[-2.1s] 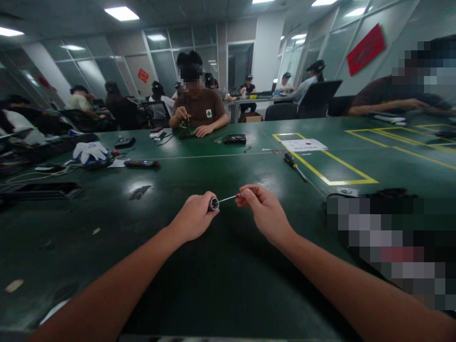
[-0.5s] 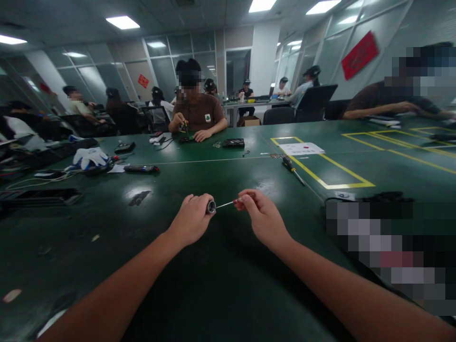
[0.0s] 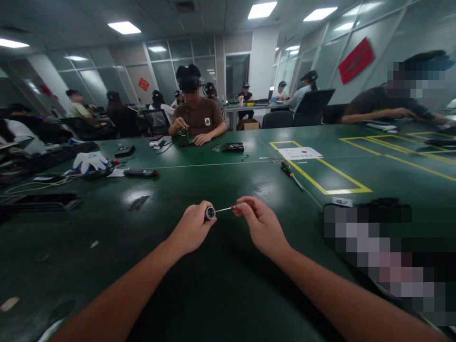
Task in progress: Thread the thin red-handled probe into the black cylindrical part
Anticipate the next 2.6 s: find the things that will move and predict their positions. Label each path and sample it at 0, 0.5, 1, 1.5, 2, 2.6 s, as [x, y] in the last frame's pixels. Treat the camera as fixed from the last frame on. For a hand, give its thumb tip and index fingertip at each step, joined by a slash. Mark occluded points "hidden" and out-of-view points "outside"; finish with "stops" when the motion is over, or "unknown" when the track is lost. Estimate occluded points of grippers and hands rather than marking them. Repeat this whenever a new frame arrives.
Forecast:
thin red-handled probe: [233, 207] [238, 208] [234, 209] [233, 208] [243, 203] [232, 209]
left hand: [214, 218]/[213, 215] [215, 220]/[216, 215] [211, 220]/[216, 208] [212, 219]/[217, 207] stops
right hand: [240, 203]/[236, 203] [245, 199]/[241, 200] [240, 201]/[234, 203] [238, 204]/[235, 204] [249, 193]/[247, 198] [236, 207]/[232, 206]

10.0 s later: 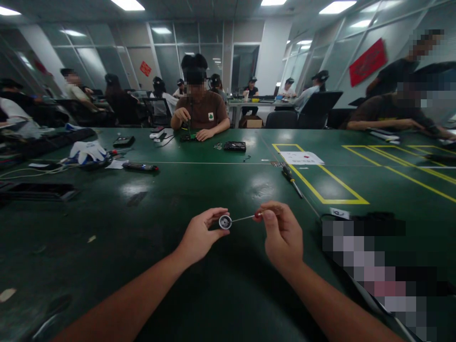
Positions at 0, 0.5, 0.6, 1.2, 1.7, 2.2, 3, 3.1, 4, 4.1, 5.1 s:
thin red-handled probe: [256, 217] [247, 224] [246, 225] [243, 228] [243, 225] [242, 227] [244, 231] [241, 230] [239, 230] [239, 230] [235, 230]
right hand: [265, 210]/[260, 206] [248, 226]/[246, 224] [246, 227]/[245, 226] [247, 229]/[244, 226] [248, 228]/[245, 225] [247, 229]/[244, 225] [249, 231]/[245, 227] [246, 232]/[242, 228] [241, 233]/[238, 230] stops

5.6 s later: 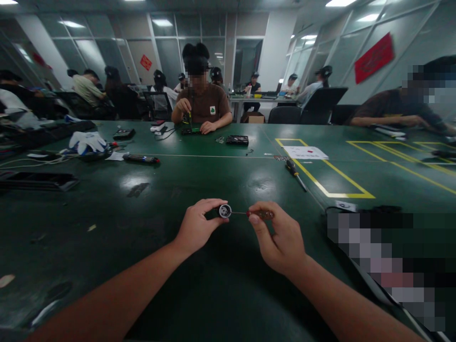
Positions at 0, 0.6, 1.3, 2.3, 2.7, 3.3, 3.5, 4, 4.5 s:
thin red-handled probe: [248, 214] [243, 216] [244, 212] [243, 213] [245, 214] [253, 201] [255, 198] [247, 205] [246, 212]
right hand: [252, 215]/[249, 211] [249, 219]/[244, 216] [249, 216]/[245, 211] [246, 217]/[243, 211] [252, 210]/[246, 205] [263, 189]/[258, 198] [269, 190]/[262, 192] [257, 202]/[251, 199] [252, 206]/[247, 201]

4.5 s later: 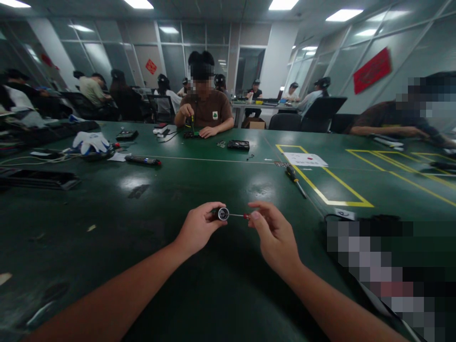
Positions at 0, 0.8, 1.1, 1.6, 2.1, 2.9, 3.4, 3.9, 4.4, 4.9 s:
thin red-handled probe: [246, 217] [246, 209] [252, 205] [247, 210] [244, 212] [241, 214] [242, 215] [253, 210] [245, 210] [242, 217]
right hand: [252, 212]/[247, 207] [255, 204]/[250, 204] [263, 198]/[257, 200] [254, 209]/[251, 206] [252, 213]/[248, 209] [248, 218]/[242, 212] [249, 213]/[247, 208] [262, 196]/[255, 204] [253, 208]/[249, 205] [248, 213]/[242, 207]

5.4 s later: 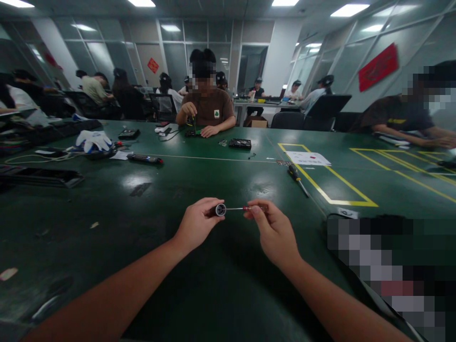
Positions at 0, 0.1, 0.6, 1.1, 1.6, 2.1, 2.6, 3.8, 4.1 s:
right hand: [252, 204]/[247, 204] [258, 197]/[251, 203] [253, 205]/[248, 204] [251, 210]/[246, 207] [245, 219]/[239, 214] [248, 217]/[242, 214] [249, 217]/[244, 213] [246, 217]/[241, 213] [248, 215]/[243, 210]

